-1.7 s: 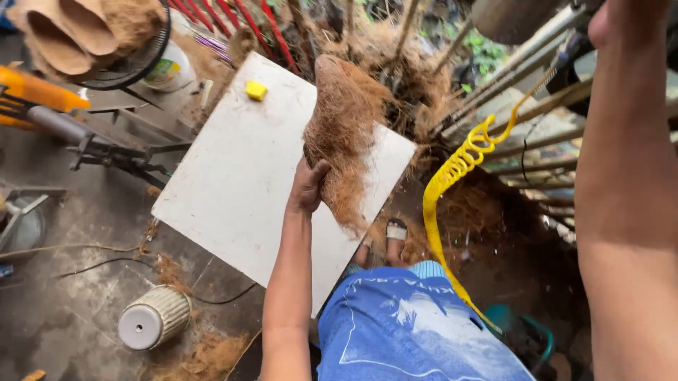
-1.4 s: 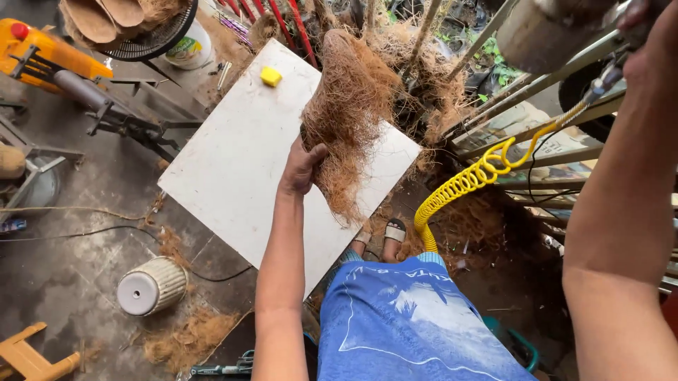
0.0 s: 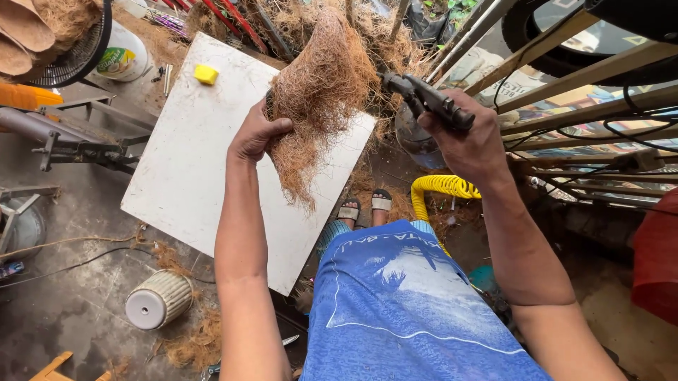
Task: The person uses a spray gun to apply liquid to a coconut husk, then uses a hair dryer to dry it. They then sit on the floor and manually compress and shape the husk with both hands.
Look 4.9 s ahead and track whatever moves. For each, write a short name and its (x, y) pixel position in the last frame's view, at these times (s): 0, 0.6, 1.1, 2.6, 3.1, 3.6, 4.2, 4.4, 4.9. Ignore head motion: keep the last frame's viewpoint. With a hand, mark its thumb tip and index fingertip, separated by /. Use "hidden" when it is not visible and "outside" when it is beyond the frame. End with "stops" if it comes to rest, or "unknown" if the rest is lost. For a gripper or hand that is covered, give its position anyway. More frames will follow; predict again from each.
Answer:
shoe-shaped coconut husk fiber: (316, 95) (302, 155) (284, 171) (274, 178) stops
metal spray gun with yellow coiled hose: (426, 114) (428, 156) (411, 176) (461, 204) (470, 201) (479, 208) (479, 204) (478, 202) (481, 193)
left hand: (299, 124)/(292, 91) (287, 163)/(282, 157) (288, 184)/(259, 167) (426, 198)/(422, 185) (429, 188)/(427, 173) (433, 187)/(438, 171) (434, 179)/(439, 175) (428, 176)/(435, 175) (439, 176)/(442, 159)
right hand: (413, 116)/(422, 107) (431, 143)/(435, 167) (416, 164)/(414, 183) (526, 229)/(475, 202) (532, 231)/(468, 205) (545, 236)/(475, 209) (542, 225)/(478, 208) (541, 223)/(479, 203) (546, 218)/(475, 198)

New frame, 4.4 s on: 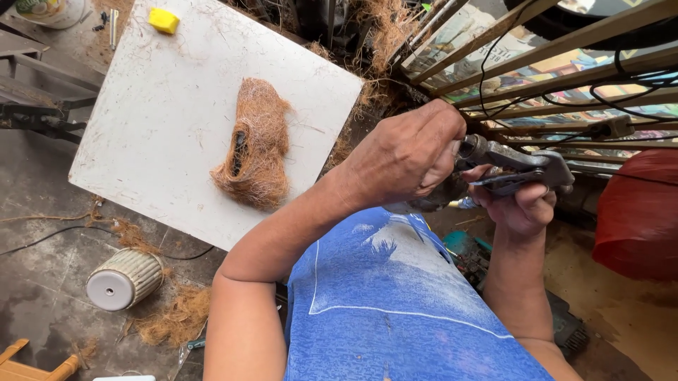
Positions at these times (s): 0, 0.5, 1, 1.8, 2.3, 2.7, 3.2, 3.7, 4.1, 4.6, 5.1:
metal spray gun with yellow coiled hose: (490, 166) (496, 155) (494, 154) (490, 161) (509, 167) (516, 168) (521, 173) (518, 171) (522, 159) (508, 157) (505, 159)
left hand: (451, 136)/(457, 135) (464, 136)/(472, 116) (460, 133)/(466, 124) (436, 135)/(449, 135) (472, 147)/(489, 126) (498, 155)/(521, 142) (500, 157)/(522, 153) (499, 127)/(519, 152) (495, 144)/(514, 133) (481, 135)/(483, 129) (467, 131)/(473, 133)
right hand: (545, 187)/(481, 167) (551, 182)/(478, 163) (547, 180)/(476, 162) (530, 185)/(490, 155) (560, 183)/(500, 163) (567, 182)/(498, 170) (569, 189)/(508, 178) (573, 187)/(494, 170) (574, 182)/(505, 166) (563, 179)/(489, 169) (554, 181)/(500, 165)

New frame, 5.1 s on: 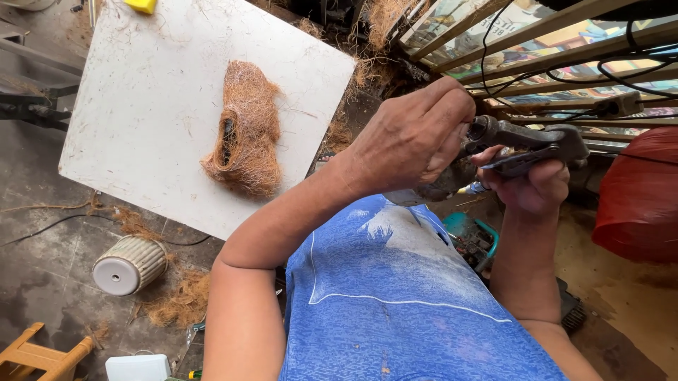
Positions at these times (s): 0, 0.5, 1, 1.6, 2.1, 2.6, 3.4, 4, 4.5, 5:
shoe-shaped coconut husk fiber: (245, 129) (245, 129) (245, 129) (245, 129) (245, 129) (245, 129) (245, 129) (248, 125) (252, 126) (238, 112)
metal spray gun with yellow coiled hose: (500, 145) (497, 143) (504, 145) (493, 141) (512, 147) (523, 151) (512, 153) (433, 133) (420, 152) (403, 163)
left hand: (456, 118)/(462, 120) (430, 137)/(443, 135) (469, 132)/(470, 103) (443, 117)/(459, 125) (472, 140)/(477, 100) (496, 150)/(502, 126) (483, 140)/(474, 102) (251, 134)/(215, 122) (259, 137)/(222, 124) (230, 129)/(234, 116)
right hand: (553, 166)/(497, 149) (552, 164)/(494, 145) (559, 165)/(501, 152) (543, 163)/(493, 137) (571, 169)/(504, 152) (575, 175)/(514, 156) (569, 181)/(499, 162) (466, 143)/(455, 128) (445, 155)/(439, 138) (415, 176)/(407, 165)

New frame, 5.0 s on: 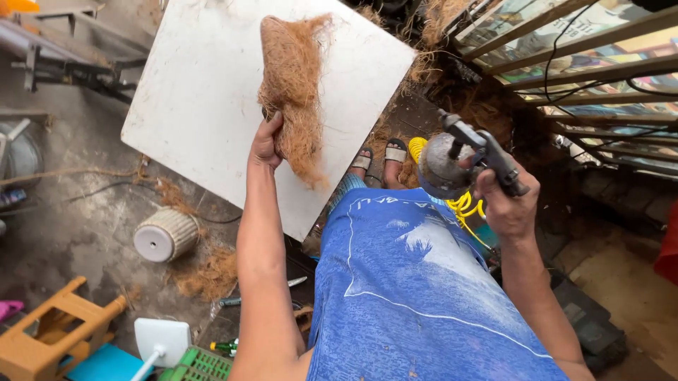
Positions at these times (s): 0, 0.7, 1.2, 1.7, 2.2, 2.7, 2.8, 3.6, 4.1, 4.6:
shoe-shaped coconut husk fiber: (293, 93) (385, 19) (391, 20) (378, 29) (385, 9) (382, 29) (382, 44) (374, 40) (386, 39) (391, 42)
metal spray gun with yellow coiled hose: (466, 157) (515, 124) (529, 94) (536, 64) (509, 84) (497, 66) (502, 57) (502, 71) (493, 83) (495, 85)
left hand: (283, 110)/(287, 97) (349, 41)/(351, 20) (350, 40)/(352, 19) (330, 42)/(351, 36) (349, 35)/(353, 23) (342, 51)/(352, 40) (337, 57)/(347, 44) (332, 59)/(358, 58) (340, 53)/(372, 58) (343, 65)/(365, 64)
right hand: (480, 171)/(469, 160) (501, 132)/(507, 106) (512, 100)/(522, 85) (524, 72)/(534, 61) (500, 96)/(506, 70) (481, 75)/(490, 60) (489, 72)/(497, 52) (496, 82)/(499, 66) (487, 82)/(494, 75) (485, 84)/(493, 73)

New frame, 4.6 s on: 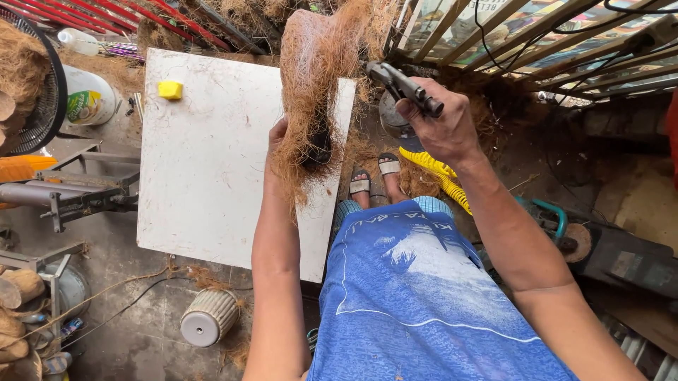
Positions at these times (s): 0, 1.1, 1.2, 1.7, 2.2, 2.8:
shoe-shaped coconut husk fiber: (316, 90) (326, 97) (325, 96) (331, 100) (321, 88) (328, 88)
metal spray gun with yellow coiled hose: (403, 95) (421, 71) (422, 72) (405, 70) (397, 106) (380, 97)
left hand: (292, 119)/(311, 110) (301, 131)/(303, 112) (301, 132)/(302, 112) (308, 131)/(309, 112) (313, 110)/(301, 101) (320, 110)/(303, 97)
right hand: (392, 98)/(397, 86) (410, 76)/(429, 84) (409, 80)/(426, 82) (397, 84)/(410, 73) (392, 116)/(401, 107) (374, 105)/(392, 104)

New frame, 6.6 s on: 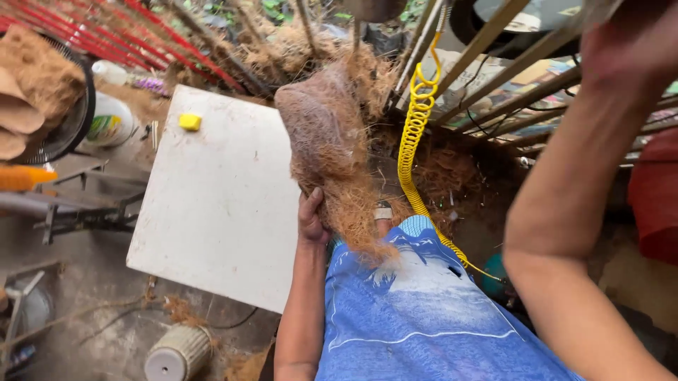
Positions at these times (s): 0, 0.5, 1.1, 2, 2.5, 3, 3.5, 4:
shoe-shaped coconut husk fiber: (331, 148) (324, 152) (309, 160) (306, 161) (298, 163) (306, 184) (302, 203) (274, 219)
black hair dryer: hidden (431, 86) (366, 112) (344, 105) (327, 104) (325, 81) (327, 92) (312, 167)
left hand: (318, 188)/(318, 167) (313, 191)/(312, 171) (305, 194)/(298, 180) (303, 195)/(295, 181) (298, 198)/(288, 181) (302, 217)/(295, 197) (291, 246)/(285, 216) (268, 259)/(264, 232)
right hand: outside (469, 141)/(438, 129) (411, 155)/(385, 148) (390, 144)/(369, 141) (377, 139)/(356, 137) (379, 109)/(351, 117) (376, 122)/(360, 129) (362, 203)/(348, 195)

